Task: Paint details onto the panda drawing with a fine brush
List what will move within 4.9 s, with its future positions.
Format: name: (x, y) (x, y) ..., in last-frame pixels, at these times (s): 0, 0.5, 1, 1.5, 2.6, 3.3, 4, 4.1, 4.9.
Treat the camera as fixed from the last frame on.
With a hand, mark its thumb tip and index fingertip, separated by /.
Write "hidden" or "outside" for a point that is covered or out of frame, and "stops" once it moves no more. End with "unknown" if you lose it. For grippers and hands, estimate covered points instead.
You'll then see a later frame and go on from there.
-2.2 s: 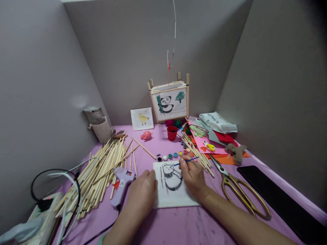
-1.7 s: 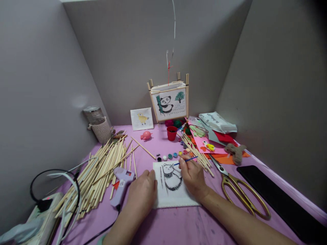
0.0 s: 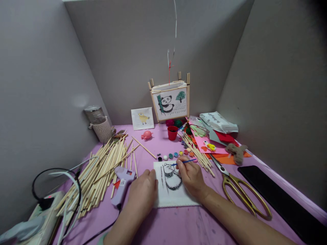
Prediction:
fine blue paintbrush: (183, 162) (187, 161) (184, 162) (183, 162) (185, 163) (185, 163) (172, 155) (172, 155) (187, 158)
right hand: (180, 162)/(176, 166) (185, 159)/(181, 162) (180, 162)/(178, 169) (180, 162)/(177, 169) (181, 162)/(179, 169) (182, 162)/(179, 169) (170, 154)/(168, 158) (170, 155)/(167, 158) (183, 155)/(181, 160)

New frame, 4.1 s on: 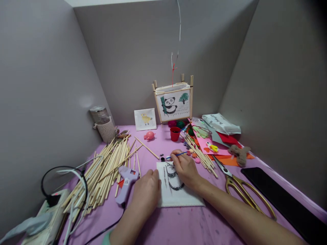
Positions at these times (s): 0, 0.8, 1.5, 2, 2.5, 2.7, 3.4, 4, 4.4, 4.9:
fine blue paintbrush: (175, 155) (190, 158) (188, 160) stops
right hand: (174, 155)/(171, 159) (187, 156)/(184, 160) (184, 158)/(182, 164) (184, 158)/(181, 162) stops

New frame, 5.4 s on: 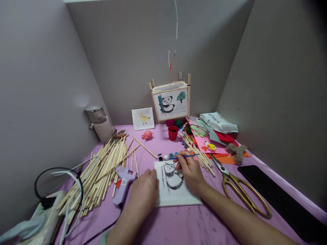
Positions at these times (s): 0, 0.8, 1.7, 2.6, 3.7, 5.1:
fine blue paintbrush: (184, 157) (177, 159) (187, 158) stops
right hand: (179, 156)/(177, 158) (175, 158)/(171, 161) (183, 155)/(181, 159) stops

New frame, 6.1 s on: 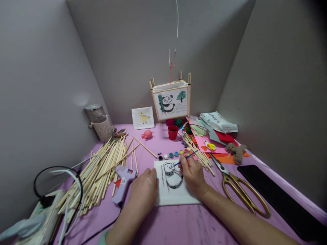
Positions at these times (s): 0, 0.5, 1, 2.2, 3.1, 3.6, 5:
right hand: (182, 156)/(179, 162) (184, 156)/(181, 162) (182, 157)/(179, 162) (185, 156)/(182, 160) (177, 159)/(171, 160) (185, 156)/(181, 163) (183, 157)/(181, 165)

